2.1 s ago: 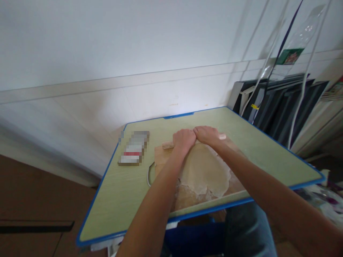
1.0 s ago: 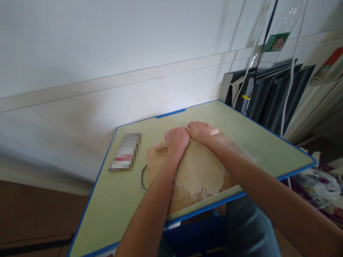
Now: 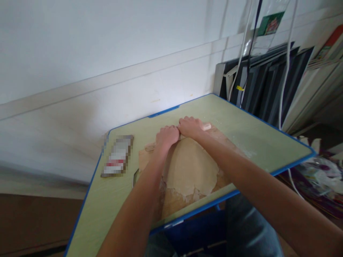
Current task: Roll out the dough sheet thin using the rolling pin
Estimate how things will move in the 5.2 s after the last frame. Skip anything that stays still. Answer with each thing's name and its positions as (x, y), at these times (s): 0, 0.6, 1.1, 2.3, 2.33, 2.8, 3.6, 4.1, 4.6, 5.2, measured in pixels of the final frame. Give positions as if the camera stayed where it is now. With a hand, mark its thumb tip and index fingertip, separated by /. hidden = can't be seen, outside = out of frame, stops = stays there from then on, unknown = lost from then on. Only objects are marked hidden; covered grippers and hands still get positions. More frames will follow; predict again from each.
wooden rolling pin: (179, 136) (182, 139) (183, 142) (183, 144) (183, 144) (185, 147) (187, 150) (187, 151) (188, 153) (191, 161)
pale dough sheet: (191, 166) (193, 165) (194, 167) (195, 166) (195, 166) (195, 167) (196, 171) (196, 172) (197, 173) (199, 176)
left hand: (174, 129)/(175, 132) (176, 131)/(178, 136) (181, 136)/(180, 141) (179, 135)/(180, 139) (179, 134)/(179, 139) (181, 139)/(181, 144) (186, 143)/(184, 144) (186, 144)/(184, 144) (189, 152)/(185, 145) (194, 171)/(189, 153)
right hand: (180, 126)/(181, 126) (182, 128)/(183, 131) (185, 134)/(188, 138) (184, 133)/(186, 136) (184, 133)/(186, 136) (188, 138)/(189, 142) (189, 141)/(188, 139) (189, 142)/(189, 143) (192, 149)/(191, 142) (203, 162)/(196, 150)

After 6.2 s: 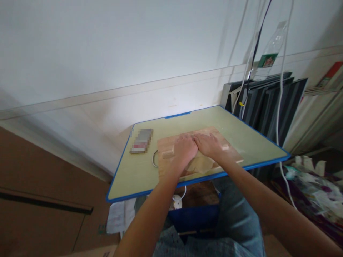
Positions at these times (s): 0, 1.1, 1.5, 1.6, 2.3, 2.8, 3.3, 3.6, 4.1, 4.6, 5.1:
wooden rolling pin: (196, 151) (196, 151) (193, 146) (193, 145) (193, 142) (194, 146) (194, 150) (194, 150) (194, 144) (193, 141) (193, 139)
pale dough sheet: (199, 159) (200, 157) (198, 156) (198, 156) (197, 155) (197, 156) (197, 158) (198, 158) (198, 155) (197, 154) (196, 153)
right hand: (196, 139)/(194, 140) (196, 141)/(196, 145) (194, 136)/(190, 137) (194, 135)/(190, 136) (193, 131)/(193, 134) (193, 135)/(194, 138) (195, 142)/(196, 145) (195, 141)/(196, 145) (194, 134)/(196, 139) (193, 129)/(192, 130) (192, 128)/(192, 131)

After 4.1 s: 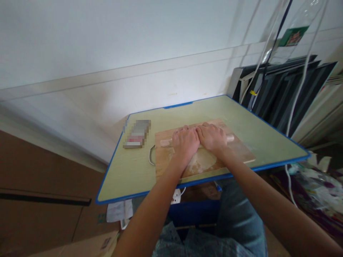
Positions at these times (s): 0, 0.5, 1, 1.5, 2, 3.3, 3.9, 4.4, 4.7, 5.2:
wooden rolling pin: (197, 140) (196, 135) (195, 133) (195, 137) (196, 140) (194, 130) (193, 130) (194, 134) (194, 133) (192, 130)
pale dough sheet: (202, 153) (199, 150) (198, 149) (199, 150) (200, 151) (198, 146) (198, 146) (199, 147) (198, 145) (197, 143)
left hand: (195, 130)/(193, 135) (191, 121)/(190, 124) (190, 119)/(190, 123) (193, 128)/(191, 133) (196, 135)/(191, 126) (189, 121)/(188, 125) (189, 121)/(189, 126) (192, 129)/(190, 132) (193, 129)/(191, 131) (191, 124)/(189, 129)
right hand: (198, 129)/(199, 134) (195, 122)/(195, 124) (195, 120)/(194, 124) (195, 128)/(196, 132) (199, 134)/(199, 135) (194, 121)/(194, 124) (195, 121)/(194, 125) (198, 129)/(196, 132) (196, 129)/(194, 132) (194, 124)/(193, 127)

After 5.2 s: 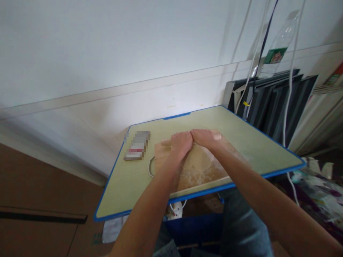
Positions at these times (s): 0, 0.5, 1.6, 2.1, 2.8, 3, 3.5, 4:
wooden rolling pin: (191, 140) (191, 137) (191, 137) (191, 140) (197, 135) (203, 138) (195, 152) (192, 145)
pale dough sheet: (197, 153) (197, 154) (197, 154) (195, 153) (196, 152) (195, 155) (200, 172) (200, 171)
right hand: (193, 135)/(192, 137) (192, 130)/(191, 133) (190, 128)/(188, 129) (192, 133)/(192, 134) (205, 137)/(203, 133) (219, 139)/(208, 133) (202, 154)/(198, 150) (194, 141)/(193, 137)

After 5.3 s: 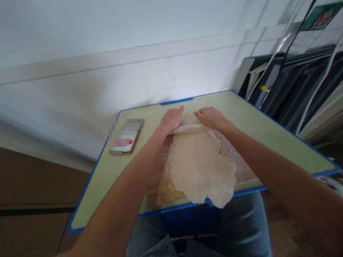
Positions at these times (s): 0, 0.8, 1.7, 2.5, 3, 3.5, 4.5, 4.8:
wooden rolling pin: (192, 128) (194, 137) (191, 130) (191, 127) (190, 127) (189, 125) (190, 129) (189, 130)
pale dough sheet: (201, 165) (201, 166) (203, 164) (204, 167) (204, 168) (204, 170) (203, 174) (204, 176)
left hand: (184, 105)/(181, 118) (193, 129)/(186, 133) (186, 118)/(184, 123) (183, 113)/(182, 115) (182, 113)/(182, 114) (183, 115)/(183, 116) (186, 121)/(181, 127) (188, 120)/(178, 130)
right hand: (195, 113)/(198, 117) (199, 129)/(199, 132) (190, 117)/(193, 120) (189, 112)/(192, 114) (190, 113)/(191, 113) (187, 113)/(188, 111) (187, 113)/(187, 116) (185, 114)/(187, 116)

